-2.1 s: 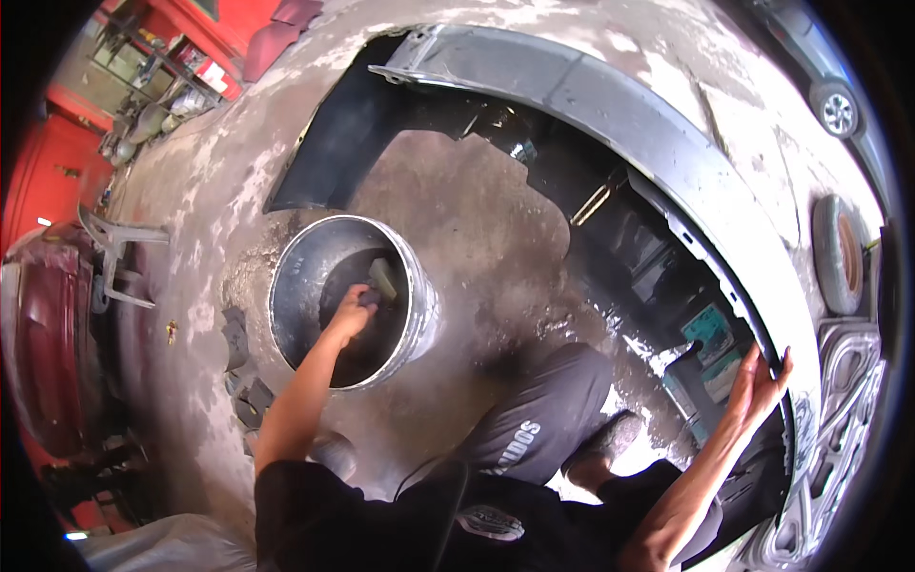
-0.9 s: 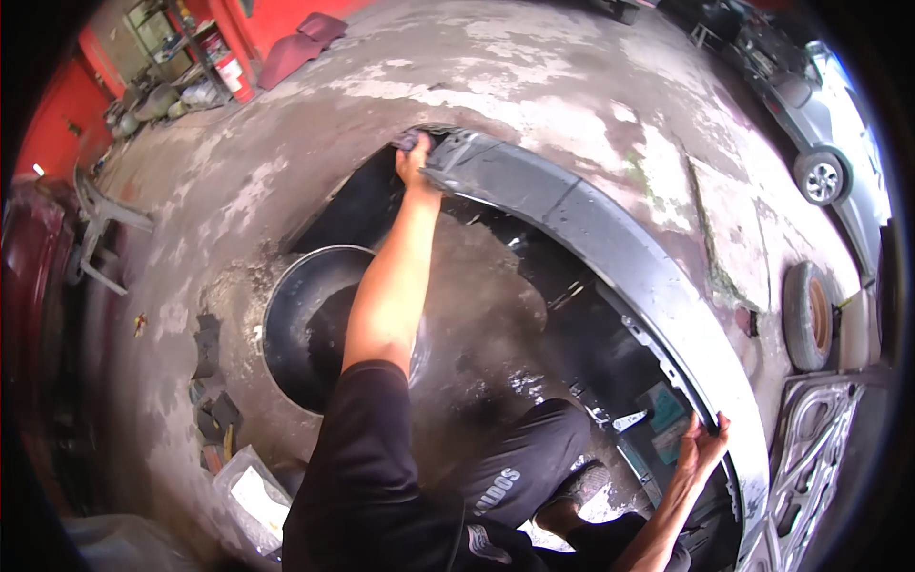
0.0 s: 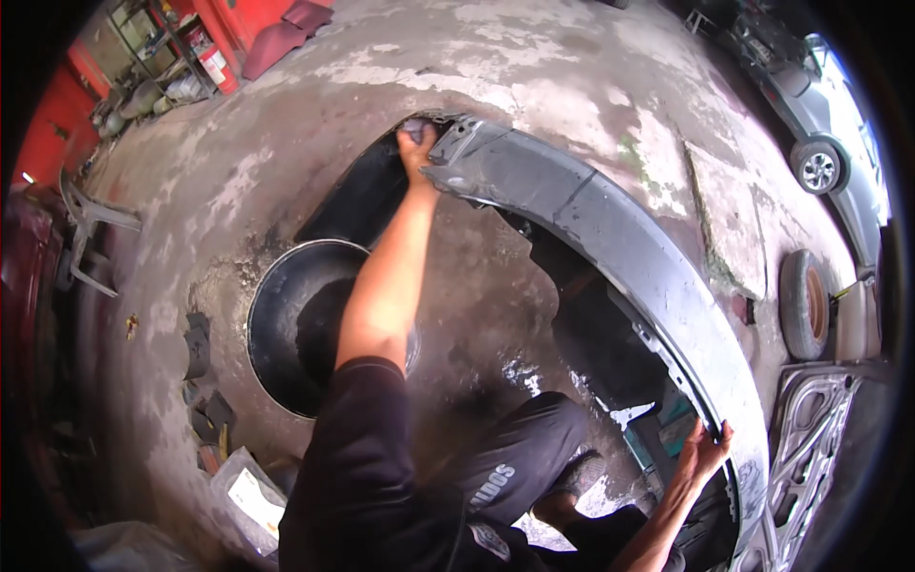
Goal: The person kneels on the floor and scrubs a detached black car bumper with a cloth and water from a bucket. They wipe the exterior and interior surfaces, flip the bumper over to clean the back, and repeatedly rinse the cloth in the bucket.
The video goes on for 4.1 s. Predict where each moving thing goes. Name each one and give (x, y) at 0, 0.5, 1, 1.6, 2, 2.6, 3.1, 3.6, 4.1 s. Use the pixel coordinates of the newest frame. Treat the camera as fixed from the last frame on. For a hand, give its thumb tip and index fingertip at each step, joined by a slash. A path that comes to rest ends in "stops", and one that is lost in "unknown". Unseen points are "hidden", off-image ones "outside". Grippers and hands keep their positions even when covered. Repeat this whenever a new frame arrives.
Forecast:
black car bumper: (650, 272) (648, 275) (635, 307) (640, 319) (640, 315) (645, 309) (648, 307) (646, 296) (668, 290)
grey-purple cloth: (416, 130) (393, 148) (475, 189) (471, 199) (486, 182) (462, 154) (406, 183) (335, 329) (345, 293)
left hand: (428, 123)/(422, 120) (379, 136)/(381, 133) (465, 198)/(456, 185) (449, 217)/(452, 205) (479, 170)/(472, 158) (456, 148)/(450, 142) (401, 173)/(396, 168) (338, 336)/(331, 321) (331, 282)/(334, 267)
right hand: (725, 425)/(723, 413) (719, 419)/(717, 407) (703, 419)/(700, 410) (710, 435)/(709, 430) (707, 436)/(707, 430) (711, 442)/(712, 437) (713, 435)/(713, 429) (718, 431)/(716, 420) (731, 436)/(730, 422)

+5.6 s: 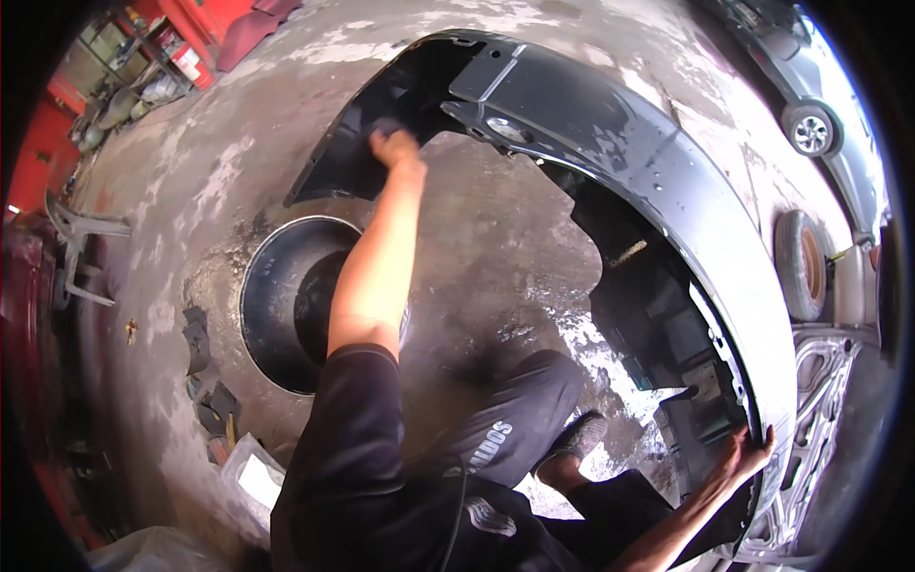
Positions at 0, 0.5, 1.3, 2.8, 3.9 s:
black car bumper: (715, 207) (718, 201) (718, 183) (681, 237) (707, 247)
grey-purple cloth: (385, 132) (563, 161) (379, 158) (319, 215) (600, 219)
left hand: (398, 125)/(391, 120) (595, 200)/(607, 184) (368, 159)/(364, 149) (290, 221)/(292, 191) (589, 239)/(592, 220)
right hand: (770, 432)/(766, 421) (771, 413)/(768, 401) (775, 426)/(779, 418) (741, 335)/(731, 321) (752, 341)/(744, 326)

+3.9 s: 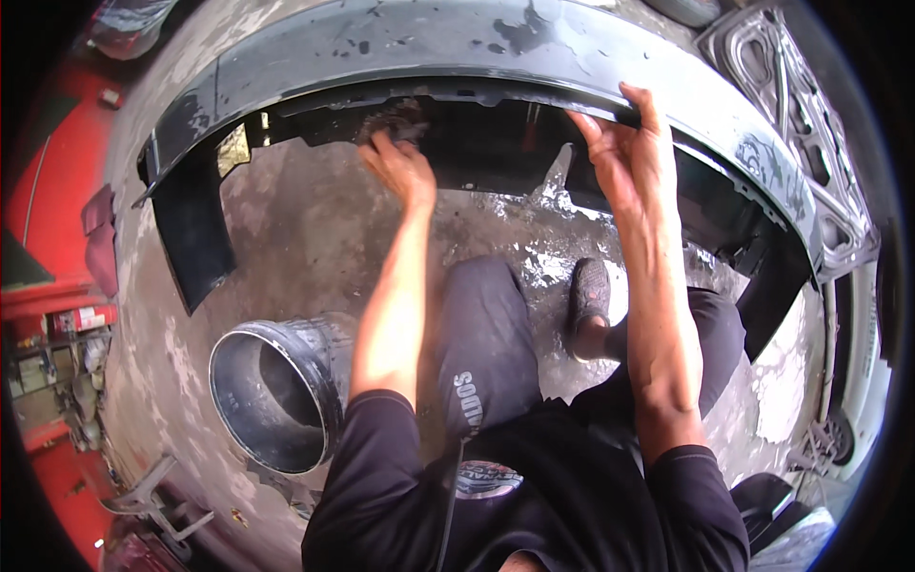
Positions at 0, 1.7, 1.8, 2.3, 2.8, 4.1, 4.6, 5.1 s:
black car bumper: (472, 50) (435, 91) (442, 90) (418, 104) (311, 118) (196, 208) (233, 161) (251, 155)
grey-purple cloth: (395, 123) (461, 174) (462, 178) (525, 162) (441, 195) hidden (366, 146) (326, 165)
left hand: (403, 148)/(388, 132) (403, 110)/(408, 102) (396, 111)/(402, 103) (316, 141)/(322, 128) (174, 217)/(183, 185) (146, 275)/(159, 254) (153, 277)/(153, 264) (167, 274)/(166, 262)
right hand: (628, 85)/(608, 78) (462, 164)/(463, 143) (458, 186)/(459, 152) (544, 154)/(535, 139) (464, 173)/(444, 159) (282, 359)/(276, 358) (378, 118)/(364, 104) (359, 83)/(322, 83)

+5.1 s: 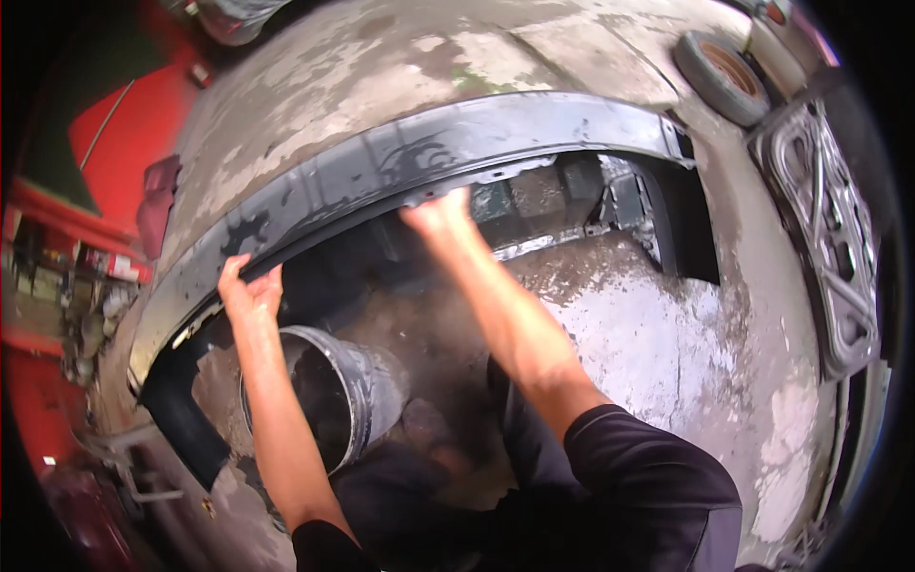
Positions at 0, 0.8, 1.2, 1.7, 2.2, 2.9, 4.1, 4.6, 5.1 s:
black car bumper: (350, 179) (389, 163) (335, 191) (285, 216) (299, 208) (390, 164) (413, 172) (409, 172) (401, 155)
grey-purple cloth: (417, 207) (583, 167) (411, 238) hidden hidden (535, 182) (694, 152) (696, 208) (687, 214)
left hand: (244, 254)/(245, 244) (240, 266)/(243, 256) (244, 257)/(247, 238) (255, 243)/(285, 239) (256, 242)/(275, 235) (237, 272)/(243, 264) (220, 319)/(224, 312) (204, 347)/(209, 344) (198, 343)/(207, 337)
right hand: (460, 144)/(429, 135) (572, 155)/(565, 145) (424, 251)/(405, 232) (329, 401)/(322, 396) (347, 404)/(340, 398) (557, 137)/(548, 126) (667, 171)/(679, 153) (685, 236)/(689, 229) (688, 228)/(687, 211)

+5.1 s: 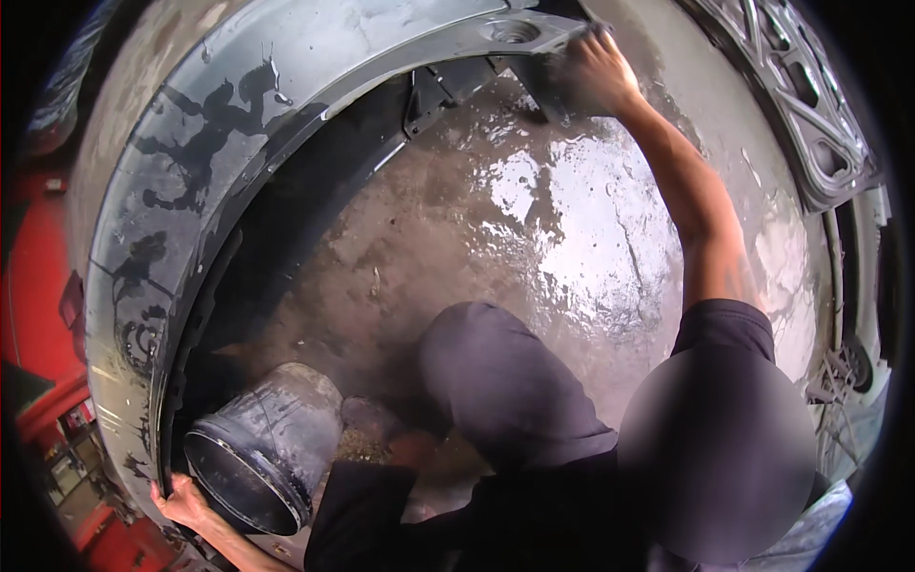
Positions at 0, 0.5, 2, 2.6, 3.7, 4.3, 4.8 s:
black car bumper: (193, 172) (194, 163) (200, 175) (197, 189) (174, 222) (191, 225) (173, 225)
grey-purple cloth: (575, 57) (557, 64) (468, 86) (459, 95) (378, 132) (405, 139) (408, 124)
right hand: (583, 74)/(573, 53) (556, 49)/(548, 34) (466, 91)/(471, 83) (456, 108)/(457, 91) (378, 141)/(380, 128) (378, 84)/(384, 74) (392, 69)/(399, 57)

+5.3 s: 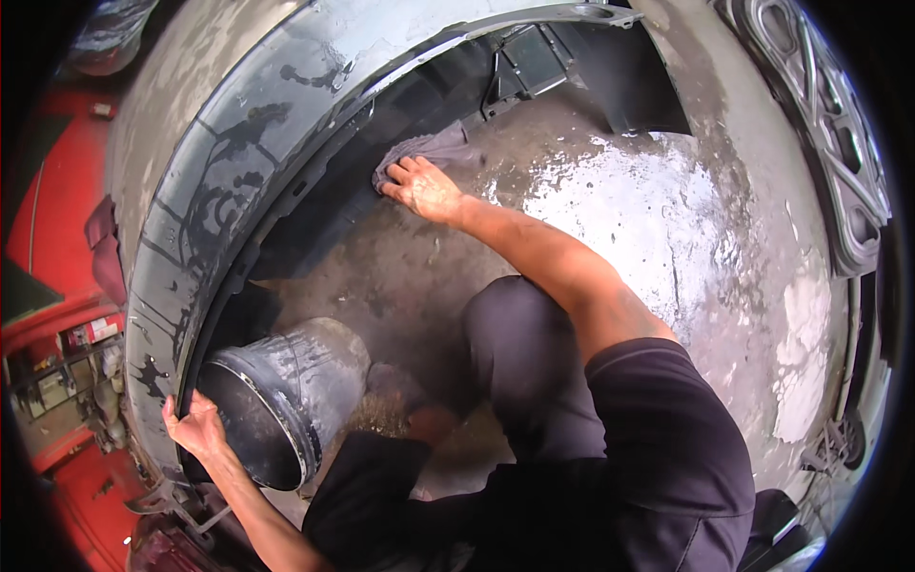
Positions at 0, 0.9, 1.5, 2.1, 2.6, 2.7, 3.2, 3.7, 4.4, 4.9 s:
black car bumper: (236, 164) (178, 290) (165, 324) (182, 282) (202, 243) (206, 229) (234, 198) (247, 174) (256, 173) (238, 173)
grey-purple cloth: (422, 153) (247, 372) hidden hidden (235, 302) (227, 300) (313, 198) (395, 127) (411, 115) (424, 106)
left hand: (167, 396)/(169, 386) (167, 368)/(169, 352) (171, 365)/(183, 338) (172, 356)/(185, 326) (176, 355)/(180, 333) (173, 357)/(178, 335) (173, 366)/(179, 358) (172, 384)/(173, 372) (170, 407)/(172, 397) (168, 393)/(171, 375)
right hand: (408, 186)/(394, 176) (277, 369)/(238, 375) (304, 374)/(307, 369) (295, 384)/(288, 378) (227, 260)/(206, 267) (217, 230)/(189, 241) outside (392, 136)/(386, 123) (511, 65)/(513, 53) (386, 146)/(375, 134)

